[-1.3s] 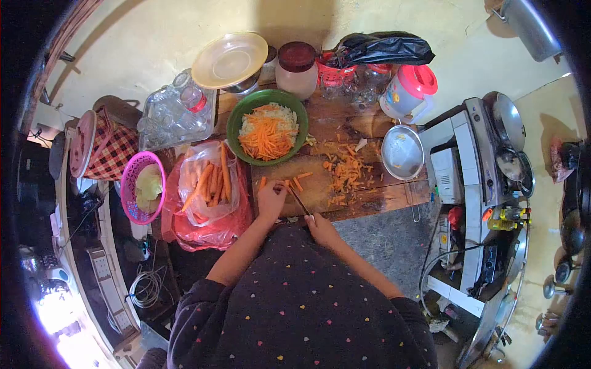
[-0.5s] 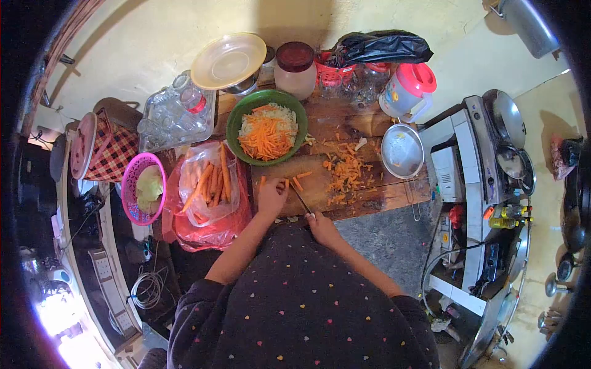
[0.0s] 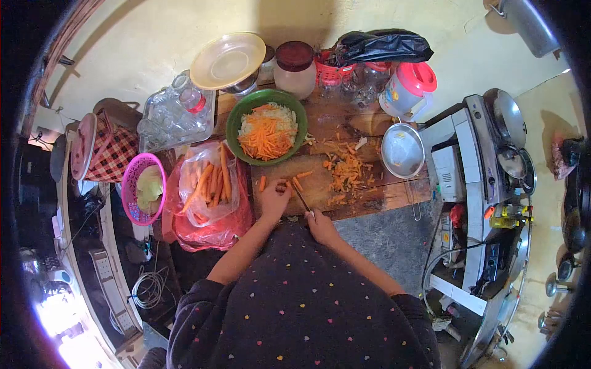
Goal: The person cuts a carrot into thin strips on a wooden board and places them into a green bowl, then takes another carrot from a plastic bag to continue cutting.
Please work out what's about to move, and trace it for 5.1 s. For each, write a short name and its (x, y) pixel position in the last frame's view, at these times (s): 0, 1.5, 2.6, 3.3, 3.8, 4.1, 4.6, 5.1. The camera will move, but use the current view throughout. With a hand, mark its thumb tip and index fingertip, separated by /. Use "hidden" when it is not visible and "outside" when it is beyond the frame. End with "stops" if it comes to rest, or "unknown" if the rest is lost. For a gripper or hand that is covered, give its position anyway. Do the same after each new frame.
small kitchen knife: (303, 200) (298, 202) (300, 203) (320, 197) (305, 207) (309, 202) (304, 201) (298, 201)
bunch of thin carrot strips: (293, 184) (293, 185) (293, 185) (304, 176) (297, 183) stops
left hand: (289, 190)/(284, 182) (286, 187)/(285, 185) (285, 187)/(285, 186) (304, 176)/(300, 172) (293, 177)/(291, 173) (285, 184)/(283, 180) stops
right hand: (308, 213)/(313, 218) (302, 215)/(309, 219) (303, 214)/(310, 217) (322, 211)/(326, 216) (312, 221)/(319, 223) (314, 213)/(320, 218) (308, 213)/(316, 215) (303, 212)/(312, 215)

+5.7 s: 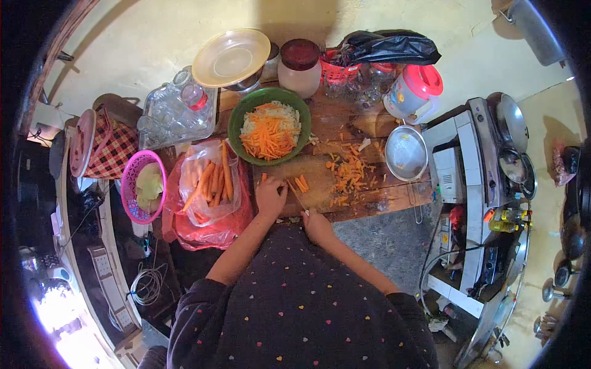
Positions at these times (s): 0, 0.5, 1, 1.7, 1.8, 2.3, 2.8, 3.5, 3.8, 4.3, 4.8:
small kitchen knife: (298, 200) (304, 203) (319, 198) (328, 195) (329, 193) (329, 188) (319, 186) (313, 195) (310, 197) (308, 198) (306, 200)
short carrot chunk: (264, 178) (264, 178) (264, 178) (264, 178) (264, 178) (264, 178) (265, 178) (292, 184) stops
bunch of thin carrot strips: (300, 184) (301, 184) (301, 181) (298, 176) (298, 175) (285, 147) (273, 137) hidden hidden hidden hidden
left hand: (284, 187)/(282, 185) (285, 187)/(282, 185) (306, 187)/(294, 175) (300, 188)/(295, 181) (299, 185)/(294, 180) (295, 158)/(286, 150) (268, 181)/(265, 174) (296, 187)/(296, 182) (292, 185)/(292, 183) stops
right hand: (303, 212)/(311, 216) (310, 213)/(317, 215) (321, 212)/(324, 217) (330, 210)/(333, 216) (331, 209)/(334, 214) (331, 205)/(335, 210) (324, 203)/(328, 205) (320, 210)/(326, 214) (317, 212)/(321, 214) (315, 212)/(320, 215) (312, 214)/(319, 217)

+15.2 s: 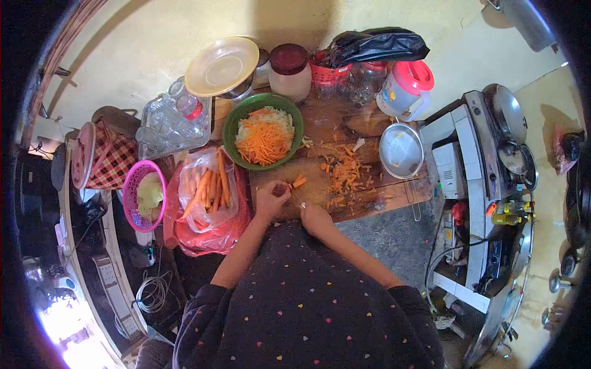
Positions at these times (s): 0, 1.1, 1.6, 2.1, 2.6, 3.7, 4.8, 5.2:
small kitchen knife: (297, 197) (305, 200) (302, 207) (301, 207) (300, 209) (300, 209) (309, 207) (302, 213)
left hand: (288, 192)/(285, 187) (285, 198)/(284, 191) (289, 200)/(286, 195) (289, 202)/(286, 199) (288, 203)/(285, 200) (288, 203)/(285, 201) (292, 187)/(290, 180) (292, 185)/(288, 174)
right hand: (301, 207)/(307, 211) (310, 212)/(317, 215) (308, 219)/(315, 221) (307, 217)/(315, 217) (307, 221)/(316, 221) (304, 220)/(313, 221) (317, 222)/(324, 223) (312, 224)/(321, 225)

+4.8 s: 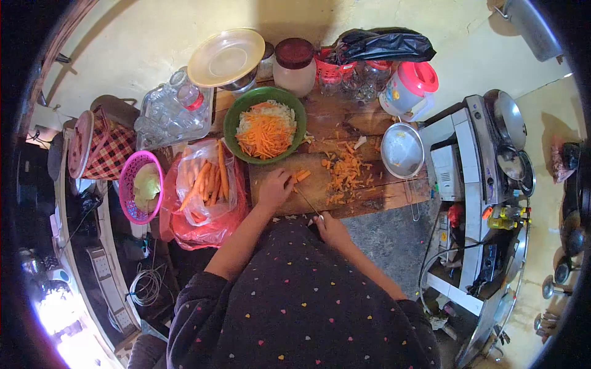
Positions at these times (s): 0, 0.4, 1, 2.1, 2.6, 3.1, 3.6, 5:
small kitchen knife: (309, 203) (302, 208) (310, 203) (293, 197) stops
short carrot chunk: (295, 188) (295, 188) (284, 183) stops
left hand: (292, 183)/(291, 175) (292, 180)/(289, 169) (285, 188)/(281, 180) (283, 193)/(282, 189) stops
right hand: (317, 218)/(324, 219) (312, 220)/(320, 221) (315, 214)/(322, 216) (298, 208)/(306, 211) (303, 210)/(311, 212) (297, 208)/(305, 211) stops

